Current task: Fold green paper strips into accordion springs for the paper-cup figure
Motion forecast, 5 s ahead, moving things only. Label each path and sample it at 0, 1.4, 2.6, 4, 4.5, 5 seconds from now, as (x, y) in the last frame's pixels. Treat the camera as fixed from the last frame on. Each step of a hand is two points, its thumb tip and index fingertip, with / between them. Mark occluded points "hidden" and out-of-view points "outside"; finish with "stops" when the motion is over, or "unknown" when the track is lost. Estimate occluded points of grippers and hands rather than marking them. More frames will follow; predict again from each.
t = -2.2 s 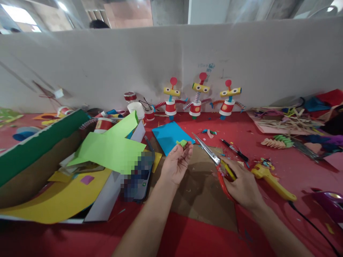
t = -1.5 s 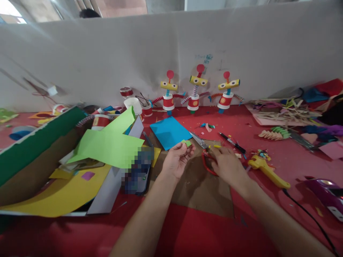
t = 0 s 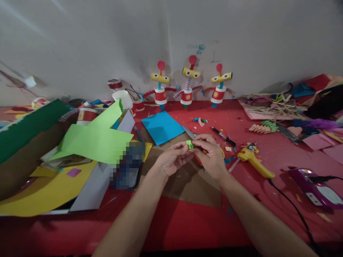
yellow hot glue gun: (252, 158) (280, 154) (218, 166) hidden (254, 158) (254, 158)
left hand: (189, 146)/(189, 143) (185, 144)/(183, 141) (187, 145)/(185, 141) (183, 141)/(180, 138) (187, 143)/(176, 144) (192, 146)/(184, 145)
right hand: (194, 148)/(190, 144) (262, 160)/(255, 157) (211, 175)/(208, 174) unknown

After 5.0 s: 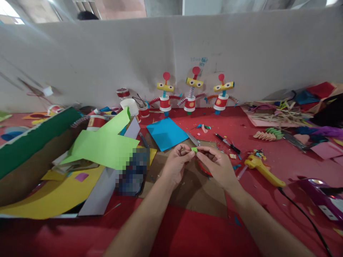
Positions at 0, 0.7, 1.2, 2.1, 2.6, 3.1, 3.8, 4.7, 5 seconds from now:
left hand: (197, 153)/(188, 151) (195, 153)/(188, 152) (194, 152)/(185, 154) (199, 157)/(198, 153) (196, 154)/(193, 150) (197, 155)/(194, 151) (199, 153)/(197, 149) (198, 154)/(197, 149) (197, 153)/(194, 150)
right hand: (199, 153)/(196, 149) (199, 154)/(195, 149) (199, 155)/(197, 151) (200, 154)/(196, 151) (205, 149)/(205, 154) (208, 150)/(209, 163) (200, 153)/(196, 149) (200, 152)/(195, 147) (202, 151)/(196, 148)

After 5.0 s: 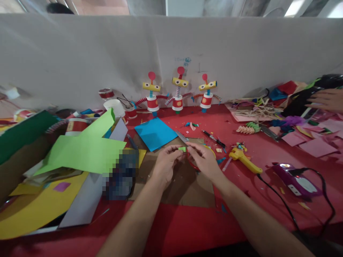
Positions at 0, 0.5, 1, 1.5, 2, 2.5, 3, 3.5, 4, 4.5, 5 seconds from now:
yellow hot glue gun: (242, 157) (240, 156) (251, 151) (218, 160) (210, 158) (209, 159) (208, 160) (211, 158) (224, 157) (238, 157) (238, 157)
right hand: (189, 148)/(184, 146) (245, 162)/(246, 157) (249, 156)/(251, 153) (216, 167)/(215, 180) (208, 167)/(211, 177) (206, 167)/(212, 179) (205, 168)/(210, 178) (210, 165)/(213, 172) unknown

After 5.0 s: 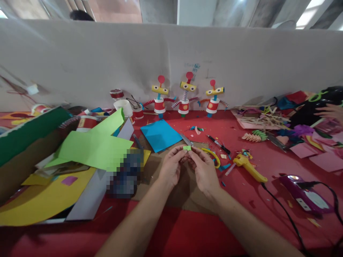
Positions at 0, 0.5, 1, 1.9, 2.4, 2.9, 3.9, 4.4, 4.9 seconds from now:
left hand: (188, 150)/(186, 147) (189, 151)/(186, 150) (191, 153)/(188, 153) (191, 155)/(188, 158) (190, 155)/(189, 155) (191, 154)/(190, 156) (189, 153)/(189, 149) (189, 153)/(188, 150) (189, 153)/(186, 150)

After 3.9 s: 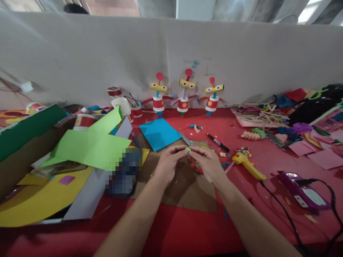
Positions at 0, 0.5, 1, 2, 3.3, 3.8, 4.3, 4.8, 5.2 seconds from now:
green folded paper spring: (188, 150) (190, 152) (188, 150) (191, 149) (188, 158) (190, 163) (189, 156) stops
left hand: (188, 151)/(188, 147) (188, 151)/(187, 149) (188, 151)/(185, 149) (192, 153)/(191, 146) (190, 160)/(192, 159) (191, 166)/(193, 166) (190, 157)/(188, 157) stops
right hand: (190, 153)/(187, 148) (190, 152)/(187, 150) (189, 154)/(187, 149) (191, 152)/(189, 147) (191, 165)/(184, 152) (192, 167)/(185, 161) (190, 160)/(184, 151) (188, 165)/(182, 152) (189, 159)/(184, 154)

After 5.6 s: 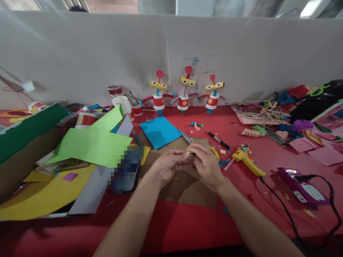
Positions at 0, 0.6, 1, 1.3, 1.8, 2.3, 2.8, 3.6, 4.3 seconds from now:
green folded paper spring: (191, 153) (190, 150) (185, 146) (186, 146) (178, 141) (181, 144) (185, 156) (183, 142) (184, 155)
left hand: (190, 154)/(191, 155) (191, 152)/(191, 150) (188, 149)/(187, 143) (189, 152)/(189, 143) (178, 145)/(179, 140) (178, 149)/(179, 142) (169, 150)/(174, 145) (181, 146)/(180, 140) (186, 158)/(185, 149)
right hand: (193, 155)/(185, 151) (191, 154)/(184, 147) (186, 155)/(189, 137) (189, 153)/(190, 138) (196, 149)/(195, 139) (198, 154)/(198, 144) (200, 154)/(199, 145) (199, 151)/(196, 144) (202, 155)/(204, 145)

